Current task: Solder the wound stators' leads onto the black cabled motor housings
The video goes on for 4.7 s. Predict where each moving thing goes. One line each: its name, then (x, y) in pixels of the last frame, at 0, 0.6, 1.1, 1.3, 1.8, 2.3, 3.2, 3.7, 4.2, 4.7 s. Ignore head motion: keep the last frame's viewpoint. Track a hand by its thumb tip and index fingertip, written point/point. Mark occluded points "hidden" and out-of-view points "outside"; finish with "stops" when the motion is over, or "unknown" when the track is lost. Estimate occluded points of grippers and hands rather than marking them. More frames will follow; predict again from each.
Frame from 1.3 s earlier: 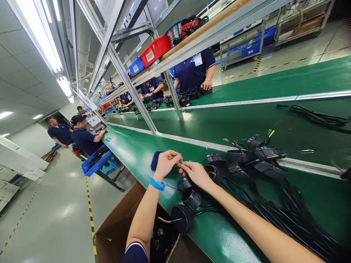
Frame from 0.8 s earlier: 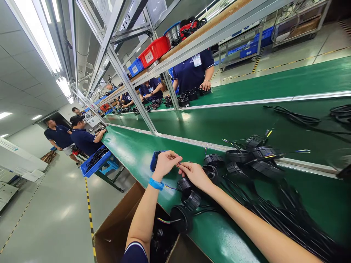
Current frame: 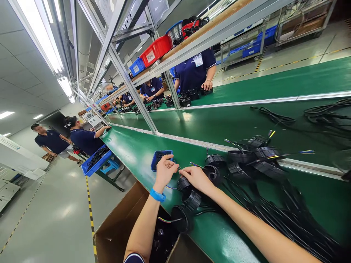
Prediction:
black cabled motor housing with colored leads: (184, 185) (183, 186) (186, 184) (186, 184) (190, 178) (188, 178) (186, 178) stops
left hand: (179, 165)/(173, 156) (181, 168)/(176, 159) (188, 162)/(184, 165) (186, 164)/(180, 164) (174, 161)/(171, 157) (168, 167)/(165, 162) (163, 161)/(166, 161) (164, 164)/(167, 164) (167, 172)/(167, 171) (170, 177)/(165, 171)
right hand: (179, 170)/(182, 180) (177, 170)/(182, 180) (176, 170)/(183, 177) (177, 169)/(184, 176) (183, 165)/(186, 170) (173, 181)/(178, 183) (175, 180)/(174, 182) (174, 179)/(175, 184) stops

